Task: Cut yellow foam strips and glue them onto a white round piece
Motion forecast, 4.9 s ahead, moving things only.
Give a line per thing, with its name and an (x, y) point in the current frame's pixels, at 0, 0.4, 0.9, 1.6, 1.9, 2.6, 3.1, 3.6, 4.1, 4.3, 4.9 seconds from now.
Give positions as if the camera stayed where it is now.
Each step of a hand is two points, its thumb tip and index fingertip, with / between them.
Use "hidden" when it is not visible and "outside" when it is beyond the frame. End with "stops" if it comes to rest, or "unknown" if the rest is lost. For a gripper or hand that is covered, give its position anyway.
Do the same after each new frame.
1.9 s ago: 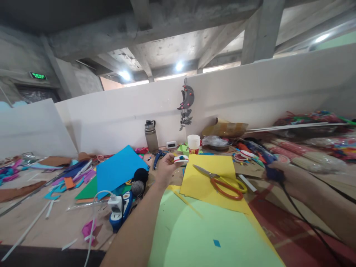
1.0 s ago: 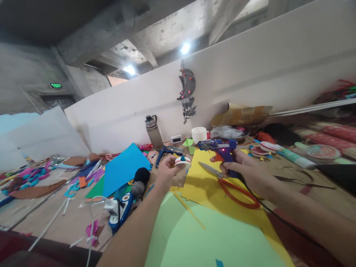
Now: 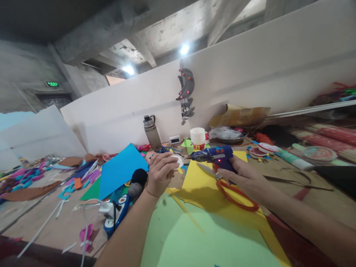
left hand: (175, 166)/(180, 167) (174, 164)/(173, 164) (176, 168)/(174, 166) (173, 165)/(175, 166) (173, 165)/(176, 167) (175, 167)/(179, 169) (175, 167)/(180, 170) (175, 164)/(175, 164) stops
right hand: (216, 167)/(212, 161) (217, 166)/(212, 160) (218, 168)/(214, 168) (216, 168)/(214, 168) (216, 167)/(216, 170) (216, 169)/(214, 166) (217, 170)/(216, 168) (217, 167)/(214, 163) (217, 169)/(213, 164) (216, 170)/(214, 166) (217, 169)/(216, 167)

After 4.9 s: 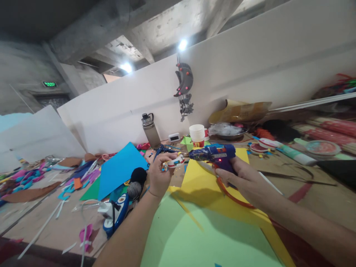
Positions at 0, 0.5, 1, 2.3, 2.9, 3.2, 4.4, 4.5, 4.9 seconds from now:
dark blue hot glue gun with orange trigger: (217, 155) (217, 157) (213, 163) (220, 155) (218, 157) (219, 156) (243, 141) (262, 139) (248, 143)
left hand: (176, 163)/(171, 163) (174, 165)/(178, 168) (180, 168)/(184, 170) (181, 162)/(173, 161) (184, 164)/(174, 162) (183, 162)/(173, 159) (177, 158)/(171, 156) stops
right hand: (216, 167)/(215, 165) (215, 166)/(214, 163) (217, 171)/(214, 166) (216, 167)/(216, 168) (214, 168)/(218, 169) (214, 167)/(218, 169) (237, 149)/(248, 149) (250, 149)/(260, 147) (240, 156)/(246, 154)

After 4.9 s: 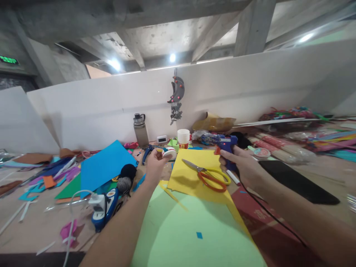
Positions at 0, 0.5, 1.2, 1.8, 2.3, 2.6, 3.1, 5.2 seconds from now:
white round craft piece with red rim: (169, 154) (171, 154) (175, 157) (179, 157) stops
dark blue hot glue gun with orange trigger: (222, 143) (210, 149) (211, 153) (206, 157) (214, 153) (217, 153) (212, 157) (255, 153)
left hand: (172, 155)/(166, 152) (170, 156)/(169, 156) (178, 157)/(174, 157) (181, 160)/(178, 159) (181, 161)/(178, 159) (177, 161)/(176, 157) (174, 162)/(179, 160) (182, 163)/(177, 158)
right hand: (218, 152)/(221, 151) (206, 161)/(207, 159) (208, 163)/(208, 163) (203, 165)/(202, 161) (209, 161)/(210, 164) (211, 162)/(212, 164) (210, 166)/(210, 166) (247, 157)/(254, 159)

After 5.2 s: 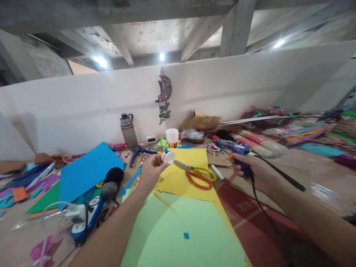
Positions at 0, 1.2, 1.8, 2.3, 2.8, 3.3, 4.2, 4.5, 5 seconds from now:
white round craft piece with red rim: (169, 157) (174, 162) (173, 163) (172, 162) (170, 158) (172, 163) (174, 162) (170, 157) (171, 159)
dark blue hot glue gun with orange trigger: (236, 151) (211, 156) (207, 157) (207, 158) (209, 162) (204, 160) (207, 161) (229, 154) (238, 160)
left hand: (169, 164)/(164, 159) (172, 170)/(168, 164) (172, 170)/(169, 163) (167, 166)/(170, 163) (164, 164)/(167, 162) (172, 168)/(170, 164) (171, 167)/(169, 163) (166, 163)/(165, 160) (169, 164)/(167, 162)
right hand: (230, 155)/(236, 157) (207, 168)/(209, 166) (205, 169)/(207, 166) (205, 169)/(206, 166) (207, 170)/(205, 162) (201, 171)/(199, 165) (205, 168)/(206, 171) (226, 161)/(232, 165) (231, 157)/(239, 171)

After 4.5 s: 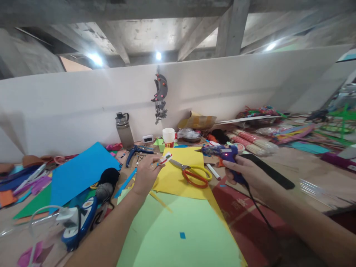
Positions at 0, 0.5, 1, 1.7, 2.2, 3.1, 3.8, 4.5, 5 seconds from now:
white round craft piece with red rim: (166, 157) (168, 159) (160, 154) (154, 153) (153, 155) (159, 161) (163, 164) (164, 164) (165, 166)
dark blue hot glue gun with orange trigger: (224, 154) (233, 159) (231, 162) (228, 166) stops
left hand: (163, 163)/(161, 160) (166, 164)/(164, 162) (160, 157)/(156, 152) (154, 156)/(151, 153) (154, 157)/(149, 154) (160, 163)/(155, 160) (161, 167)/(161, 164) (159, 166)/(163, 166) (160, 169)/(165, 168)
right hand: (221, 160)/(227, 164) (226, 156)/(234, 170) (207, 160)/(211, 167) (170, 177)/(168, 178) (170, 188)/(168, 190) (177, 157)/(173, 159) (179, 159)/(172, 158) (177, 160)/(171, 161) (179, 161)/(170, 164)

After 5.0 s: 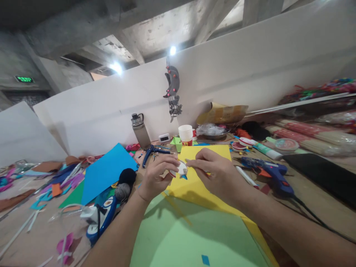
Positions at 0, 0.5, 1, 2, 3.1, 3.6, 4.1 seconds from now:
white round craft piece with red rim: (180, 169) (180, 173) (180, 174) (179, 174) (181, 176) (179, 171) (177, 168)
short yellow foam strip: (183, 161) (185, 167) (187, 168) (185, 172) (187, 175) (186, 171) (186, 168)
left hand: (174, 172)/(180, 172) (178, 173)/(180, 170) (178, 177)/(180, 172) (178, 176)/(179, 171) (180, 177)/(182, 174) (178, 173)/(178, 169) (177, 171)/(175, 166)
right hand: (197, 164)/(185, 166) (192, 164)/(188, 168) (192, 162)/(189, 167) (192, 168)/(188, 174) (196, 173)/(189, 177) (193, 168)/(189, 169) (191, 165)/(188, 168)

